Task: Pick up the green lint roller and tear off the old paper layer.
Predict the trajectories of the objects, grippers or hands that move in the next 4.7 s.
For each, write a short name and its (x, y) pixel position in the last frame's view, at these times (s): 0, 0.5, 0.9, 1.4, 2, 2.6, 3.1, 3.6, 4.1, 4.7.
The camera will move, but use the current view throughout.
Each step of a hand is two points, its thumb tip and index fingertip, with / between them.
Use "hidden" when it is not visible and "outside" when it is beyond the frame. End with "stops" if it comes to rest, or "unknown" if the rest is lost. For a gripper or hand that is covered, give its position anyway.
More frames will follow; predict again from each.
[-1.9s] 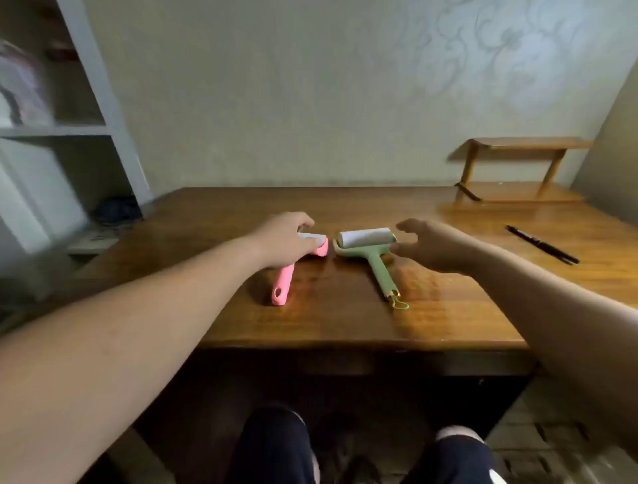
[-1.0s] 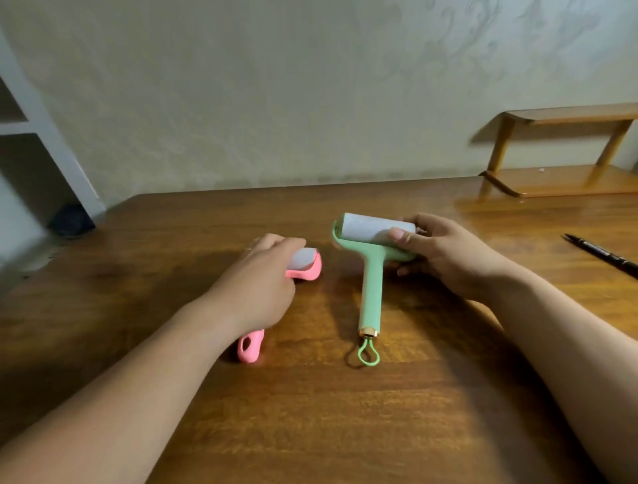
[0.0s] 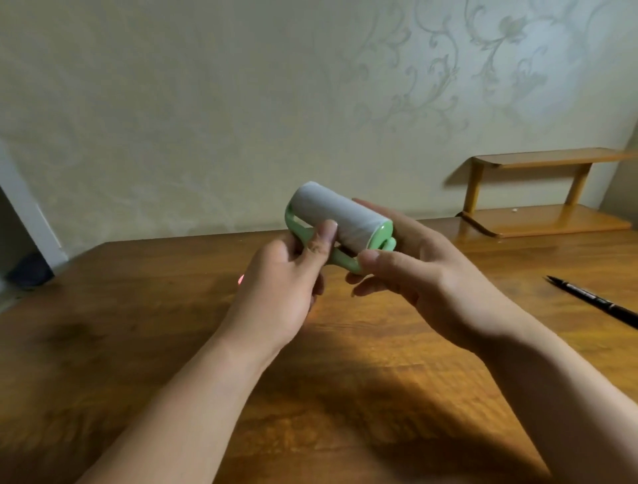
green lint roller: (331, 237) (323, 246) (318, 241) (352, 262) (364, 297) (350, 285) (343, 280) (333, 264) (336, 261) (303, 250)
left hand: (324, 220)/(329, 262) (329, 229)/(329, 263) (328, 239)/(337, 251) (321, 227)/(338, 228) (348, 254)/(355, 252) (322, 244)/(344, 252) (323, 256)/(351, 250) (341, 265)/(349, 233) (346, 257)/(348, 244) (274, 218)/(290, 220)
right hand: (367, 261)/(353, 209) (371, 268)/(365, 225) (382, 254)/(370, 214) (404, 226)/(373, 208) (376, 252)/(355, 223) (365, 246)/(372, 251) (358, 249)/(357, 250) (358, 247)/(359, 262) (365, 243)/(360, 258) (339, 284)/(332, 266)

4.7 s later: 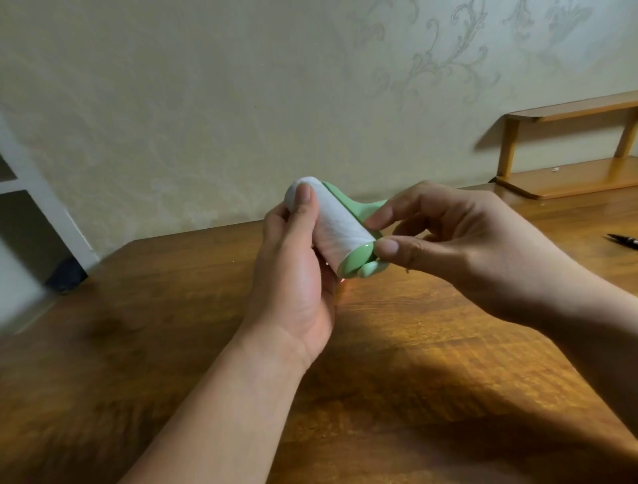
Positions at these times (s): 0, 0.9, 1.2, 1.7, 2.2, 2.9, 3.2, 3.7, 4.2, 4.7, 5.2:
green lint roller: (341, 220) (365, 198) (416, 149) (409, 158) (402, 166) (386, 203) (386, 200) (387, 197) (383, 191) (392, 174) (386, 175)
left hand: (305, 188)/(320, 193) (327, 172)/(313, 167) (395, 223)/(362, 206) (370, 213)/(361, 219) (376, 210)/(357, 222) (382, 234)/(366, 262) (383, 231)/(368, 262) (375, 242)/(361, 273) (372, 226)/(365, 257) (391, 221)/(374, 246) (371, 225)/(363, 256)
right hand: (388, 250)/(375, 233) (392, 219)/(392, 215) (410, 198)/(428, 180) (404, 214)/(424, 193) (404, 214)/(420, 197) (401, 223)/(411, 214) (403, 220)/(414, 211) (393, 230)/(404, 217) (401, 223)/(410, 212) (408, 215)/(413, 198) (406, 218)/(412, 202)

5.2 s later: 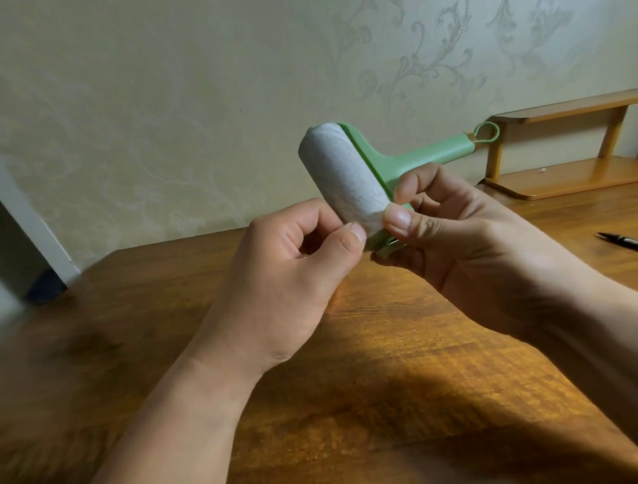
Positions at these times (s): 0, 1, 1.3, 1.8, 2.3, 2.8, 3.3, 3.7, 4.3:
green lint roller: (375, 175) (361, 191) (371, 184) (396, 166) (396, 167) (391, 171) (378, 181) (386, 179) (356, 193)
left hand: (361, 228)/(353, 261) (368, 217)/(361, 248) (368, 222)/(361, 209) (355, 226)/(358, 220) (353, 233)/(356, 235) (318, 212)/(331, 222) (339, 214)/(346, 230) (345, 196)/(340, 204) (340, 219)/(316, 197)
right hand: (397, 219)/(403, 202) (401, 200)/(391, 204) (401, 207)/(393, 206) (390, 217)/(404, 194) (366, 226)/(398, 199) (393, 210)/(404, 192) (397, 201)/(396, 206) (397, 205)/(398, 215) (409, 186)/(420, 184)

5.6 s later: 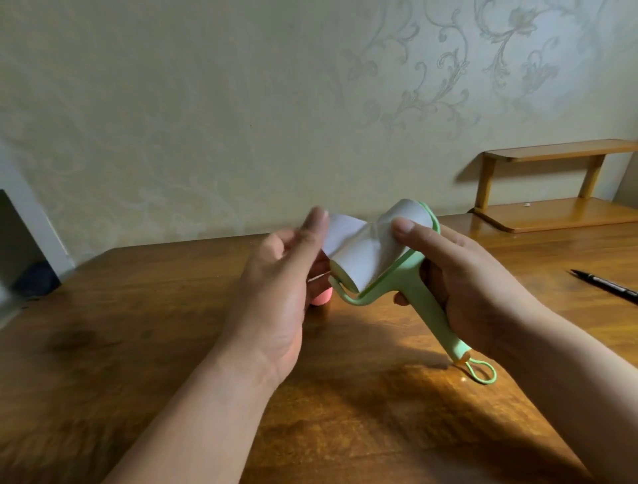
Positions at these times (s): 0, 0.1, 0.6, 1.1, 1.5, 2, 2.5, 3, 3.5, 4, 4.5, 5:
green lint roller: (394, 267) (396, 266) (395, 268) (392, 278) (386, 294) (381, 279) (388, 275) (378, 293) (383, 290) (370, 287) (364, 293) (361, 298)
white lint paper sheet: (346, 232) (344, 226) (349, 233) (336, 237) (321, 240) (343, 236) (349, 232) (323, 238) (334, 232) (322, 229) (297, 222) (290, 219)
left hand: (319, 217)/(331, 231) (343, 233)/(348, 236) (364, 251)/(352, 232) (317, 234)/(323, 225) (294, 229)/(302, 234) (351, 257)/(346, 233) (365, 247)/(358, 228) (294, 226)/(308, 218) (307, 217)/(312, 222) (332, 240)/(334, 224) (299, 225)/(310, 218) (292, 221)/(310, 230)
right hand: (400, 226)/(380, 242) (400, 225)/(383, 239) (400, 219)/(380, 243) (390, 239)/(375, 249) (383, 244)/(366, 252) (393, 224)/(376, 245) (397, 229)/(379, 243) (380, 257)/(361, 241) (389, 252)/(370, 250) (377, 247)/(363, 252) (373, 263)/(351, 241) (365, 264)/(354, 256)

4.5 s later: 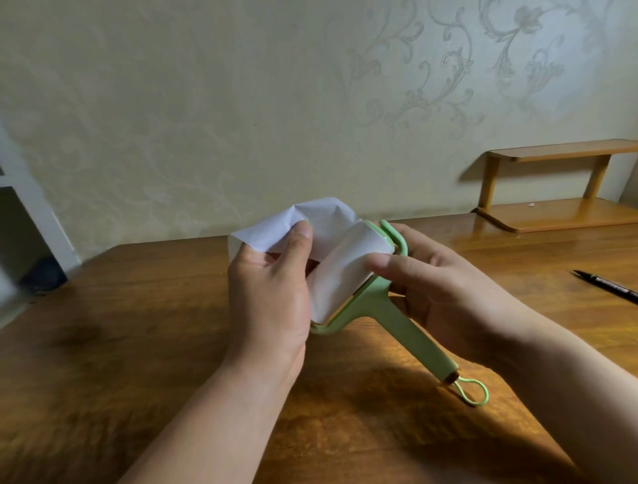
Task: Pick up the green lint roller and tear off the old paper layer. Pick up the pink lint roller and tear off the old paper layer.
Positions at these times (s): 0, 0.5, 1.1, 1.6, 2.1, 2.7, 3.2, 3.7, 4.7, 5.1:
green lint roller: (365, 291) (360, 297) (354, 299) (349, 300) (346, 305) (370, 294) (403, 259) (430, 247) (392, 273) (391, 276)
white lint paper sheet: (299, 221) (291, 218) (288, 220) (281, 218) (276, 221) (275, 219) (277, 221) (288, 223) (197, 303) (199, 323)
left hand: (301, 223)/(312, 217) (294, 219)/(312, 229) (292, 219)/(303, 234) (263, 218)/(268, 221) (260, 219)/(266, 218) (253, 220)/(253, 222) (267, 223)/(265, 221) (287, 245)/(298, 217) (181, 304)/(183, 299) (178, 304)/(147, 298)
right hand: (374, 262)/(353, 239) (366, 262)/(355, 255) (369, 259)/(350, 255) (364, 277)/(340, 252) (342, 267)/(341, 255) (393, 269)/(358, 231) (436, 230)/(397, 204) (455, 218)/(417, 202) (405, 225)/(377, 229) (408, 226)/(383, 236)

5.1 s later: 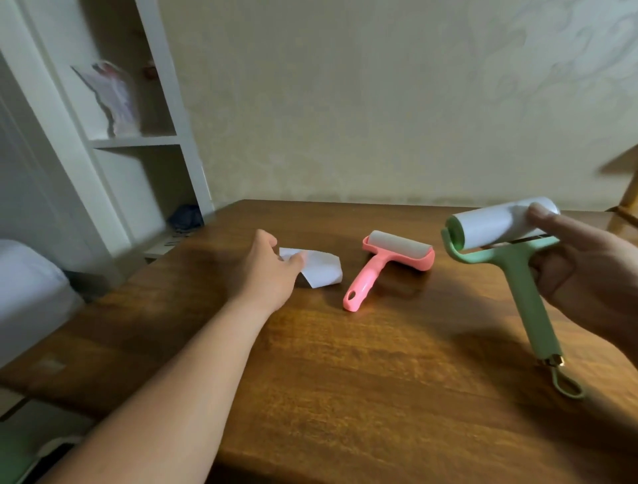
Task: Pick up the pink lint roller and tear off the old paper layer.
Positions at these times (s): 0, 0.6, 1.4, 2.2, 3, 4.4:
green lint roller: (510, 250) (518, 248) (527, 257) (534, 289) stops
pink lint roller: (385, 257) (385, 257) (385, 257) (402, 253) (408, 208) (455, 236)
white lint paper sheet: (314, 266) (317, 254) stops
left hand: (299, 249)/(275, 240) (452, 229)/(430, 217) (472, 225)/(465, 244) (401, 235)/(386, 224) (394, 218)/(411, 218) (419, 197)/(432, 193)
right hand: (536, 207)/(499, 216) (534, 206)/(495, 220) (567, 195)/(511, 228) (535, 245)/(524, 248) (564, 180)/(553, 186) (452, 210)/(432, 204)

